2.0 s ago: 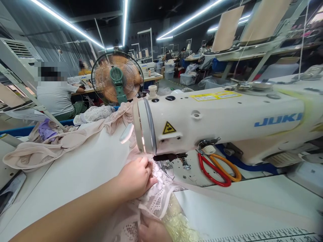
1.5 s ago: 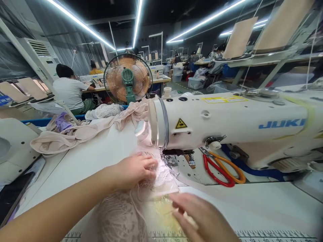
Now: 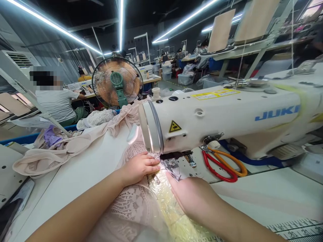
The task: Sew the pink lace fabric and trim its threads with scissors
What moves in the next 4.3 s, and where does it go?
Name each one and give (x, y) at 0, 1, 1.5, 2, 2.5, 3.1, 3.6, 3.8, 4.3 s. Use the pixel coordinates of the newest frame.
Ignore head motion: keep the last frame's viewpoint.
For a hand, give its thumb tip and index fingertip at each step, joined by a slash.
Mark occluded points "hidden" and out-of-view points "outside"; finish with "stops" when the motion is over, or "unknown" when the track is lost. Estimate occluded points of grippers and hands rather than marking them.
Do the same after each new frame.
pink lace bra piece: (136, 198) (141, 199) (146, 201) (153, 202) (157, 210) (159, 208) (155, 202) (155, 197) (155, 185)
left hand: (153, 169)/(161, 170) (155, 178)/(148, 183) (147, 179)/(147, 183) (148, 188)/(155, 170) (159, 191)/(166, 184) (166, 187)/(163, 178) (163, 182)/(159, 171) (157, 180)/(158, 170) (147, 222)/(149, 183)
right hand: (187, 197)/(167, 172) (175, 220)/(169, 186) (178, 205)/(167, 194) (181, 204)/(169, 189) (179, 200)/(169, 189) (177, 192)/(168, 182) (174, 186)/(167, 175) (177, 186)/(169, 179) (192, 208)/(173, 192)

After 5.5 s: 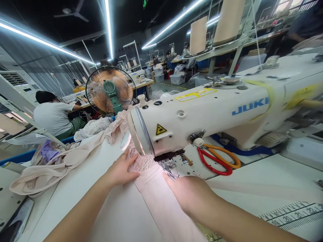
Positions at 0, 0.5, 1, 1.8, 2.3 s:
pink lace bra piece: (149, 171) (150, 172) (146, 169) (143, 158) (137, 151)
left hand: (137, 174)/(136, 157) (182, 226)/(181, 211) (178, 239)/(180, 219) (158, 196)/(164, 192) (152, 180)/(158, 179)
right hand: (196, 206)/(166, 176) (213, 223)/(193, 220) unknown

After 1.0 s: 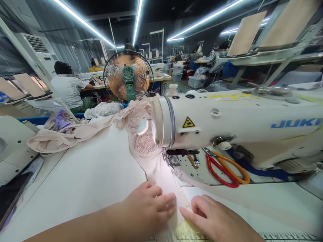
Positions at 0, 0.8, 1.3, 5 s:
pink lace bra piece: (151, 158) (149, 148) (145, 140) outside
left hand: (171, 225)/(176, 209) (159, 185)/(164, 183) (155, 170)/(160, 170) outside/(112, 234)

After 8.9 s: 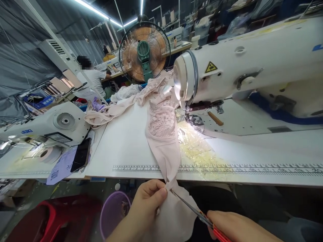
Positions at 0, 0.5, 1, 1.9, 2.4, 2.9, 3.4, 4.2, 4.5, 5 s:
pink lace bra piece: (176, 218) (176, 223) (182, 228) (171, 214) (173, 222) (182, 221) (192, 240) (177, 222) (180, 231) (208, 235)
red and orange handled scissors: hidden hidden (214, 211) (261, 190) hidden hidden (219, 223) hidden hidden (258, 210)
left hand: (167, 189)/(164, 197) (172, 192)/(163, 203) (183, 199)/(175, 210) (159, 198)/(162, 205) (159, 207)/(161, 208) (170, 217)/(168, 215) (189, 228)/(194, 225) (156, 195)/(160, 193) (178, 204)/(172, 187) (203, 213)/(205, 191)

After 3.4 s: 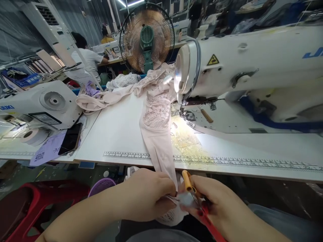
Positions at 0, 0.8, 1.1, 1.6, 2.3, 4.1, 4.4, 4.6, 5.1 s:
pink lace bra piece: (172, 214) (160, 199) (162, 206) (186, 210) (183, 211) (162, 200) (165, 198) (163, 188) (161, 186)
red and orange handled scissors: (196, 200) hidden hidden (229, 189) (216, 170) hidden hidden hidden hidden
left hand: (170, 204)/(174, 203) (144, 177)/(148, 176) (164, 184)/(160, 170) (183, 193)/(189, 175) (188, 189)/(179, 195) (181, 181)/(172, 180) (179, 180)/(171, 181) (173, 163)/(166, 167) (170, 167)/(172, 169)

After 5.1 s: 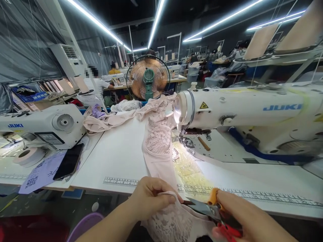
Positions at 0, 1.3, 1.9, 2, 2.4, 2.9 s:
pink lace bra piece: (172, 222) (186, 230) (196, 238) (196, 239) (195, 239) (195, 241)
red and orange handled scissors: hidden (228, 220) (232, 225) (233, 226) (234, 229) (234, 229)
left hand: (180, 199)/(180, 201) (192, 210)/(193, 215) (206, 222)/(206, 226) (208, 223)/(208, 227) (208, 225)/(205, 229) (211, 229)/(206, 233)

